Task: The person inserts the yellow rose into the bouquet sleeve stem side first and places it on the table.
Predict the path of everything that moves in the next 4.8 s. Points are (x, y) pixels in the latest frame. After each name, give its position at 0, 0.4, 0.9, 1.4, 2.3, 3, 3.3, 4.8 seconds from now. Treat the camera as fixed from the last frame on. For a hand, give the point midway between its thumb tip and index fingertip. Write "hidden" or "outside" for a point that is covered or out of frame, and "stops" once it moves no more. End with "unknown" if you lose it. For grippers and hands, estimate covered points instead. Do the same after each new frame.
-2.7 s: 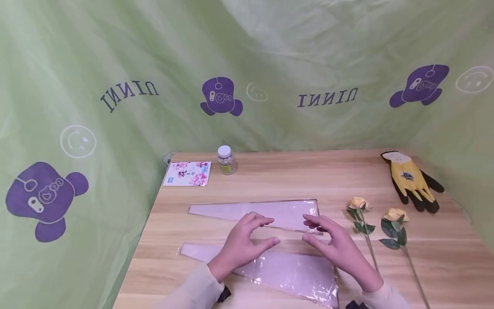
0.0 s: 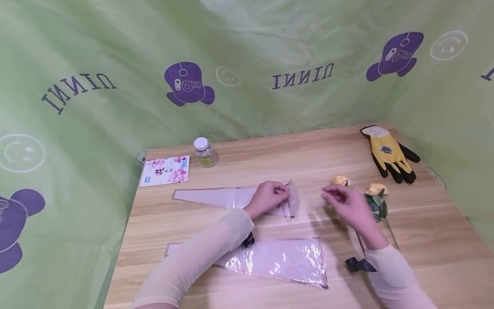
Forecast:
clear pink bouquet sleeve: (238, 198) (238, 203) (238, 205) (237, 205) (230, 205) (234, 201) stops
yellow rose with stem: (342, 183) (342, 183) (347, 208) (336, 182) (333, 171) (326, 167) (322, 167) (315, 178)
right hand: (324, 195) (356, 201) (346, 202) (355, 173) (356, 167) (346, 171) (340, 171) (328, 177)

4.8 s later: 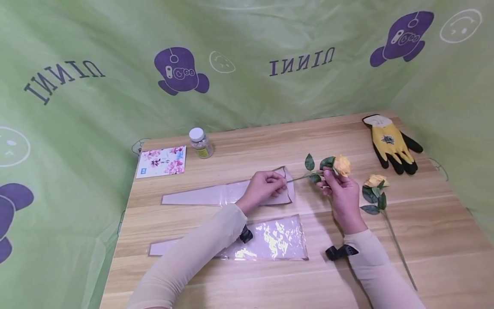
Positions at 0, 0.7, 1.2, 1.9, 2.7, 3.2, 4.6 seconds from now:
yellow rose with stem: (304, 177) (294, 179) (292, 178) (298, 183) (290, 185) (281, 185) (245, 192)
right hand: (327, 170) (312, 178) (308, 179) (317, 178) (308, 182) (312, 181) (300, 183)

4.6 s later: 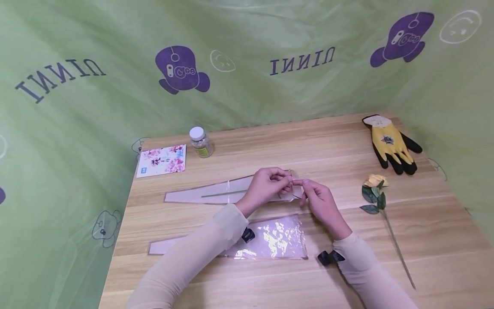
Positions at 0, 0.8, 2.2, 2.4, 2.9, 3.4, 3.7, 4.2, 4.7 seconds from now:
clear pink bouquet sleeve: (239, 245) (239, 245) (229, 237) (234, 235) (240, 218) (239, 218) (238, 217) (239, 216) (235, 220)
left hand: (293, 180) (298, 172) (272, 253) (273, 262) (281, 239) (278, 237) (278, 237) (279, 232) (294, 209)
right hand: (300, 182) (317, 181) (314, 216) (313, 227) (312, 223) (310, 215) (316, 208) (309, 214) (303, 211)

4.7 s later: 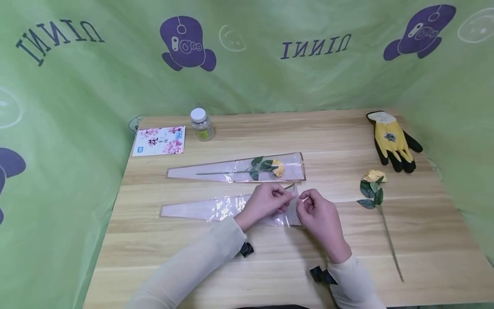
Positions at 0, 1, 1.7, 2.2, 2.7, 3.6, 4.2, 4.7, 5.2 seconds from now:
yellow rose with stem: (382, 212) (382, 212) (378, 210) (375, 185) (354, 192) (326, 188) (316, 189) (307, 193) (308, 193)
left hand: (294, 199) (291, 197) (291, 198) (293, 196) (294, 196) (297, 194) (297, 192) stops
right hand: (302, 202) (344, 199) (381, 208) (381, 184) (358, 190) (338, 186) (333, 189) (323, 192) (331, 188)

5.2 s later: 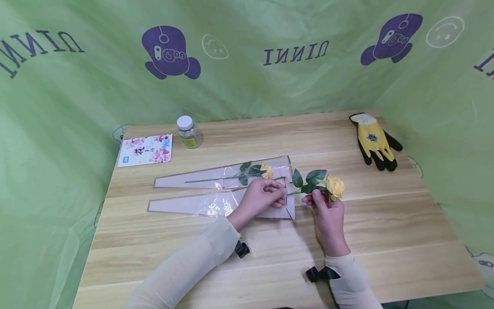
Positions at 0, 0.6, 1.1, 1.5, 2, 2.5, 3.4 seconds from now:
yellow rose with stem: (292, 193) (284, 196) (280, 195) (269, 198) (264, 197) (256, 198) (239, 199)
right hand: (317, 189) (303, 195) (313, 196) (310, 200) (308, 199) (298, 201) (287, 204)

